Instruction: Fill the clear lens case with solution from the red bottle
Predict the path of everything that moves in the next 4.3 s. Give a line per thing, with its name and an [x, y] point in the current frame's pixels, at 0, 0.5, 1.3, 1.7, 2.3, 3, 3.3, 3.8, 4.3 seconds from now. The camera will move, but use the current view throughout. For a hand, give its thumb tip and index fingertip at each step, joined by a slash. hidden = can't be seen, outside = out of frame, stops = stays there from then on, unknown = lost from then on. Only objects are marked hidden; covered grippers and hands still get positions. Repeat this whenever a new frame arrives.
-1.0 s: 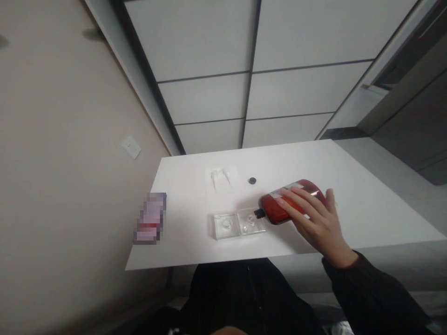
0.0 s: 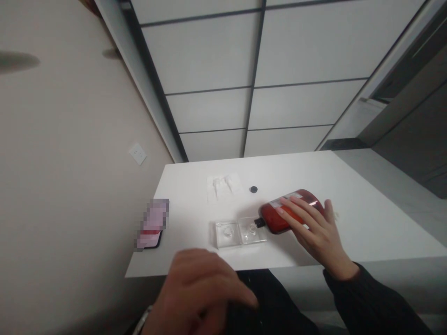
right hand: [293, 217]/[280, 208] [296, 217]/[279, 208] [298, 214]/[279, 207] [299, 214]/[281, 208] [299, 212]/[280, 208] [300, 212]/[278, 208] [299, 212]/[276, 209] [300, 211]/[274, 211] [300, 210]/[270, 213]

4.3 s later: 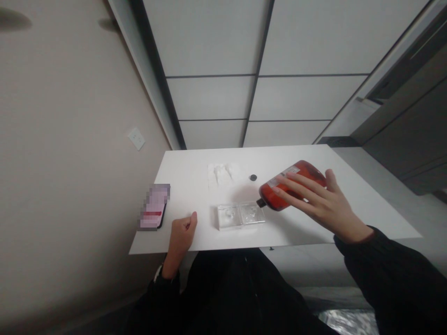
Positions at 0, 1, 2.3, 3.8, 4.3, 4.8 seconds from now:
red solution bottle: [291, 185] [285, 185] [292, 197] [270, 192] stops
clear lens case: [241, 215] [241, 215] [241, 215] [233, 198] stops
left hand: [195, 214]/[184, 230] [195, 214]/[184, 230] [198, 213]/[196, 222] [238, 193]/[228, 165] [213, 173]/[208, 157] [216, 177]/[206, 156]
right hand: [300, 191]/[274, 191] [298, 189]/[268, 193] [279, 207]/[295, 185] unknown

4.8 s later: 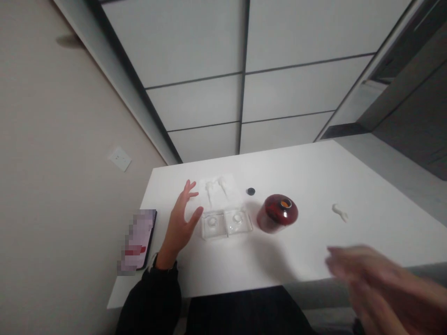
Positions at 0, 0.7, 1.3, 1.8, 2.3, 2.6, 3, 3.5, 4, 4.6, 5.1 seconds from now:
black bottle cap: [251, 192] [251, 192] [273, 180] [276, 208] [274, 204] [274, 204] [273, 204] [275, 207] stops
small white plastic pump insert: [209, 191] [209, 191] [209, 191] [209, 191] [209, 191] [209, 191] [209, 191] [209, 191] [209, 191] [207, 186] [197, 211]
left hand: [203, 206]/[190, 181] [205, 210]/[204, 193] [203, 207]/[203, 193] [203, 206]/[204, 194] [206, 209]/[207, 196] [206, 211]/[206, 198] [207, 212]/[207, 198] [206, 212]/[206, 198] [198, 199]/[197, 188] [210, 185]/[208, 179] [200, 218]/[193, 206]
right hand: [345, 290]/[352, 272] [288, 193]/[281, 180] [269, 181]/[266, 174] [265, 206]/[268, 206] [269, 203]/[260, 194] [267, 209]/[263, 188] [270, 208]/[268, 188] [272, 211]/[261, 197] [305, 200]/[264, 183] [300, 165]/[281, 166] [294, 167]/[282, 167]

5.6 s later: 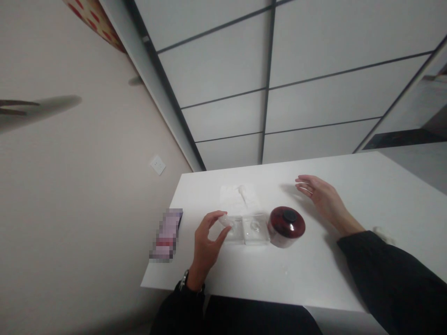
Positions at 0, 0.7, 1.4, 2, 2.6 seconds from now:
left hand: [228, 225]/[224, 215] [233, 227]/[228, 219] [237, 233]/[233, 214] [237, 232]/[214, 200] [236, 231]/[217, 200]

